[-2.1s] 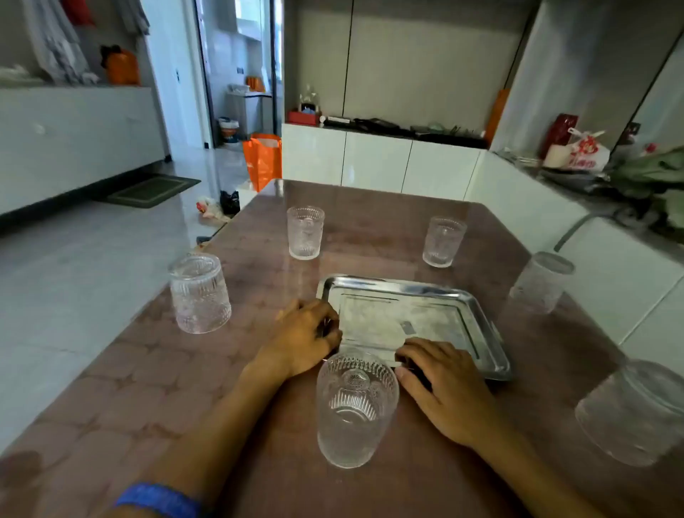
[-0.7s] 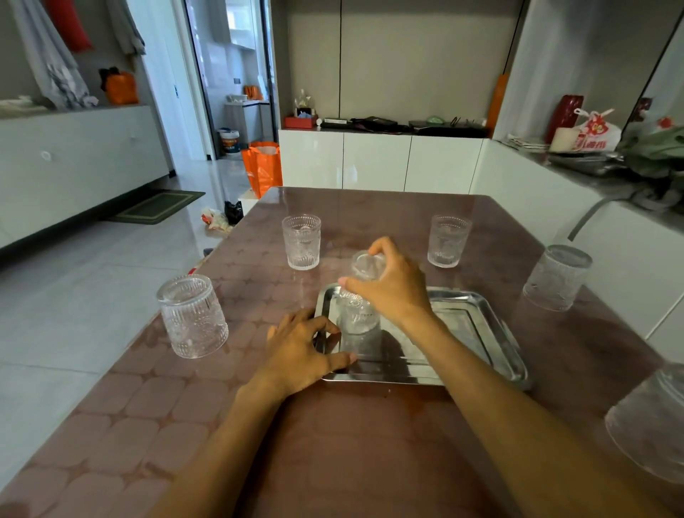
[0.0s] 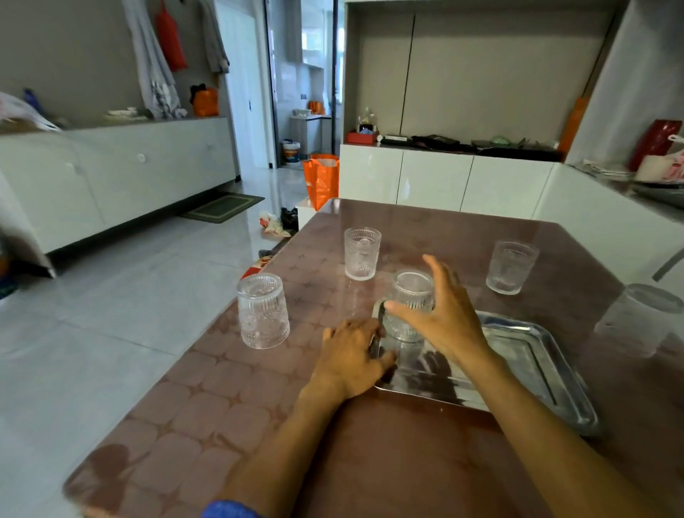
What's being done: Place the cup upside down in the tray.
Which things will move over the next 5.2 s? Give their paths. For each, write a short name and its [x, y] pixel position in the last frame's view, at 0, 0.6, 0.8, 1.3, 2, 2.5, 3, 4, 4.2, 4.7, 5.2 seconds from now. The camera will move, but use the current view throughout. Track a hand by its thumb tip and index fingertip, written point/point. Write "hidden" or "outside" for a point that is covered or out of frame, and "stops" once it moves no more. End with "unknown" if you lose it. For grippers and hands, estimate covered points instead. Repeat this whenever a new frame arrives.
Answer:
clear ribbed glass cup: [263, 311] [262, 309] [263, 309] [475, 347] [464, 312] stops
clear ribbed glass cup: outside outside outside outside outside outside outside [552, 307] [512, 319] stops
left hand: [393, 347]/[380, 336] [284, 330]/[241, 306] [288, 327]/[250, 301] [483, 392]/[461, 310] [441, 376]/[441, 342] [429, 372]/[426, 352] [397, 363]/[387, 348] [389, 329]/[387, 327] [385, 332]/[383, 322] [383, 335]/[381, 316] [384, 338]/[382, 314]
right hand: [390, 304]/[423, 263] [437, 387]/[439, 375] [444, 392]/[446, 377] [437, 376]/[501, 303] [439, 317]/[480, 288] [432, 324]/[473, 296] [541, 386]/[586, 344] [515, 321]/[565, 289] [488, 326]/[526, 296] [512, 351]/[544, 319] [540, 375]/[545, 358]

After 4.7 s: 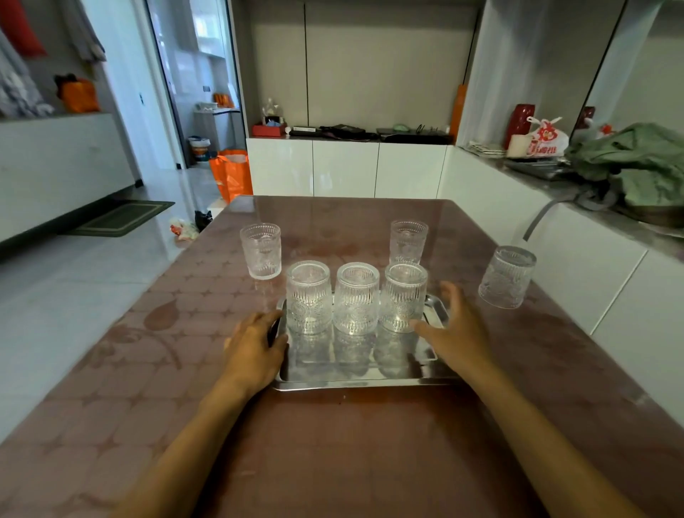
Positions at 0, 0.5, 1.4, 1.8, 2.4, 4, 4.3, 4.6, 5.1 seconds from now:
clear ribbed glass cup: [262, 251] [262, 251] [262, 251] [262, 251] [261, 251] [305, 330] stops
clear ribbed glass cup: [507, 277] [507, 277] [507, 277] [507, 277] [507, 277] [507, 277] [505, 276] [495, 254] [362, 332]
left hand: [286, 333]/[284, 313] [288, 336]/[286, 311] [266, 272]/[242, 247] [278, 270]/[251, 260] [280, 261]/[250, 238] unknown
right hand: [407, 324]/[432, 289] [432, 342]/[436, 325] [339, 367]/[340, 359] [338, 368]/[338, 362] [337, 375]/[336, 366] [498, 266]/[539, 242] [487, 276]/[517, 252] [486, 250]/[526, 225] [341, 341]/[361, 295]

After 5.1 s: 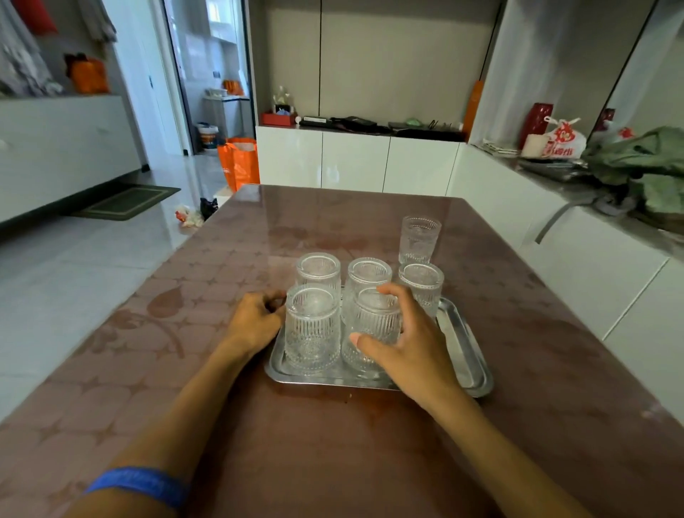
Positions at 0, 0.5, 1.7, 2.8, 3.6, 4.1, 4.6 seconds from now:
clear ribbed glass cup: [418, 240] [418, 240] [426, 243] [428, 336] [420, 330] stops
left hand: [294, 308]/[301, 303] [275, 304]/[285, 292] [392, 343]/[351, 212] [289, 335]/[282, 293] [280, 330]/[292, 332] [290, 362]/[301, 283] [280, 306]/[293, 256]
right hand: [352, 338]/[374, 291] [432, 231]/[443, 207] [479, 249]/[446, 252] [408, 360]/[437, 303] [461, 345]/[462, 347] [432, 373]/[415, 292] [456, 314]/[445, 265]

